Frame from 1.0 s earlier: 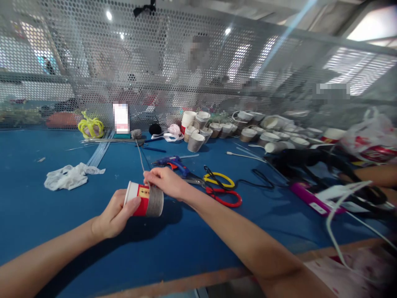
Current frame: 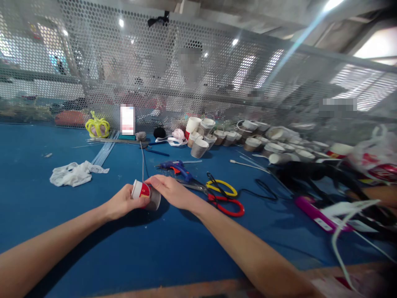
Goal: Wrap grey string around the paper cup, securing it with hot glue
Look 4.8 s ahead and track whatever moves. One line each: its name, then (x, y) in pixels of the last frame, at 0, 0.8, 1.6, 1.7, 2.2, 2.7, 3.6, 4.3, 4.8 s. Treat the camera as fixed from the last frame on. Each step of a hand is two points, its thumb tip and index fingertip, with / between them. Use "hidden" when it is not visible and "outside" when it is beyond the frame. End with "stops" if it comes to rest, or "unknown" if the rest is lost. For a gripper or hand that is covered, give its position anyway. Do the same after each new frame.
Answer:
blue hot glue gun: (177, 168) (175, 167) (185, 171) (187, 172) (192, 165) (180, 184) (174, 200) (172, 202) (175, 199)
left hand: (150, 199)/(144, 205) (148, 188)/(148, 196) (145, 187)/(144, 199) (145, 187)/(144, 199) (145, 188)/(144, 200) (144, 187)/(143, 200) (143, 184)/(145, 195) stops
right hand: (150, 177)/(145, 188) (175, 163)/(176, 162) (182, 183)/(183, 185) (184, 182)/(182, 189) (198, 162)/(198, 181) (176, 195)/(177, 201) (174, 208)/(179, 210) stops

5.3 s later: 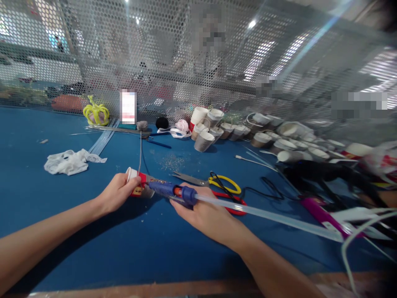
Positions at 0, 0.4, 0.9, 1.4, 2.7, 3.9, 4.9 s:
blue hot glue gun: (176, 193) (176, 195) (177, 188) (179, 184) (177, 193) (178, 184) (179, 169)
left hand: (142, 179)/(145, 188) (141, 178)/(144, 189) (141, 180)/(139, 193) (140, 183)/(138, 196) (142, 178)/(146, 189) (141, 182)/(137, 196) (141, 183)/(138, 195)
right hand: (175, 200)/(181, 206) (175, 202)/(180, 208) (176, 198)/(177, 199) (178, 195)/(184, 205) (176, 202)/(180, 207) (177, 194)/(182, 203) (176, 181)/(180, 185)

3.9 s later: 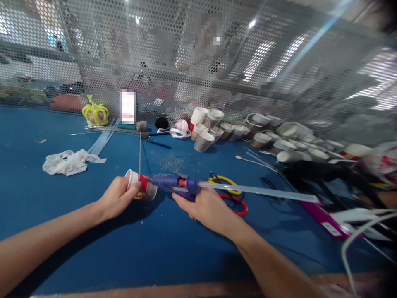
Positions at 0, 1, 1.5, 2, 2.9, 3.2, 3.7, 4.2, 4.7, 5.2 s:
blue hot glue gun: (178, 185) (179, 170) (183, 155) (185, 161) stops
grey string: (140, 157) (140, 157) (140, 157) (140, 157) (149, 160) (153, 155) (154, 157) (151, 160) (147, 162) (145, 162)
left hand: (140, 182)/(136, 197) (140, 184)/(137, 196) (140, 184)/(138, 196) (140, 185)/(139, 197) (143, 182)/(140, 195) (142, 179)/(140, 190) (143, 181)/(141, 193) (141, 184)/(139, 199) (140, 187)/(139, 202) (138, 191)/(131, 207)
right hand: (176, 195)/(182, 204) (175, 182)/(179, 186) (182, 154)/(186, 163) (149, 161)/(154, 170) (147, 161)/(147, 165) (152, 156)/(153, 161) (153, 157)/(155, 162) (150, 163)/(152, 167) (147, 169)/(150, 174) (146, 172)/(148, 177)

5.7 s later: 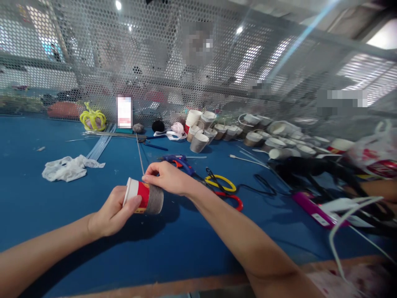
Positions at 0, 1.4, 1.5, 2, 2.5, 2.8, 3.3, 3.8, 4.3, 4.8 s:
red and white paper cup wrapped in string: (145, 197) (150, 203) (150, 203) (150, 203) (147, 200) (146, 200) (146, 201) (147, 202) (146, 201) (142, 190)
blue hot glue gun: (179, 162) (179, 162) (179, 162) (179, 162) (179, 161) (180, 162) (190, 141) (158, 163) (168, 160) (182, 178)
grey string: (142, 165) (147, 166) (148, 167) (151, 167) (142, 167) (142, 167) (142, 167) (142, 175) (139, 169) (137, 165)
left hand: (139, 196)/(138, 210) (152, 216)/(144, 218) (151, 216)/(144, 217) (153, 212)/(146, 215) (154, 202)/(148, 209) (150, 197)/(149, 208) (149, 191)/(139, 208) (150, 197)/(141, 210) (148, 192)/(140, 205) (141, 186)/(134, 199)
right hand: (144, 179)/(146, 181) (147, 185)/(145, 186) (150, 181)/(151, 184) (153, 179)/(155, 184) (181, 159)/(183, 160) (180, 166)/(184, 169) (186, 156)/(183, 155) (155, 182)/(150, 179) (164, 178)/(158, 171) (176, 192)/(176, 193)

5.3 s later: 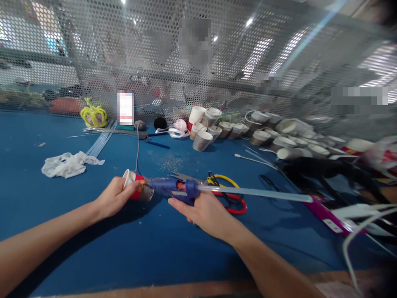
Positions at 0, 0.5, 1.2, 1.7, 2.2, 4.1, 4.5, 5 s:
right hand: (173, 199)/(174, 203) (172, 201)/(174, 204) (172, 199)/(172, 197) (172, 199)/(172, 197) (175, 197)/(175, 202) (174, 194)/(173, 190) (172, 190)/(177, 199) (174, 200)/(173, 200)

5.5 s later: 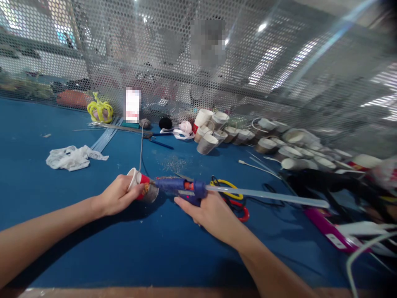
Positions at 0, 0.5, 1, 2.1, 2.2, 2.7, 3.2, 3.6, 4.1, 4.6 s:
red and white paper cup wrapped in string: (143, 186) (143, 187) (143, 188) (143, 186) (143, 186) (142, 186) (145, 193) (148, 201) stops
blue hot glue gun: (185, 188) (180, 181) (182, 180) (200, 168) (195, 158) (177, 157) (178, 161) stops
grey string: (141, 157) (140, 157) (141, 158) (141, 158) (140, 158) (139, 155) (140, 158) (140, 162) (159, 159) (160, 159)
left hand: (143, 185)/(137, 198) (142, 187)/(131, 199) (142, 190)/(131, 201) (141, 184)/(132, 196) (141, 183)/(134, 195) (143, 183)/(137, 196) (144, 191)/(135, 205) (146, 201)/(138, 213) (147, 188)/(135, 202) (146, 189)/(137, 203)
right hand: (179, 198)/(177, 201) (175, 190)/(182, 203) (176, 190)/(184, 202) (186, 178)/(186, 184) (186, 164)/(189, 171) (173, 155)/(180, 164) unknown

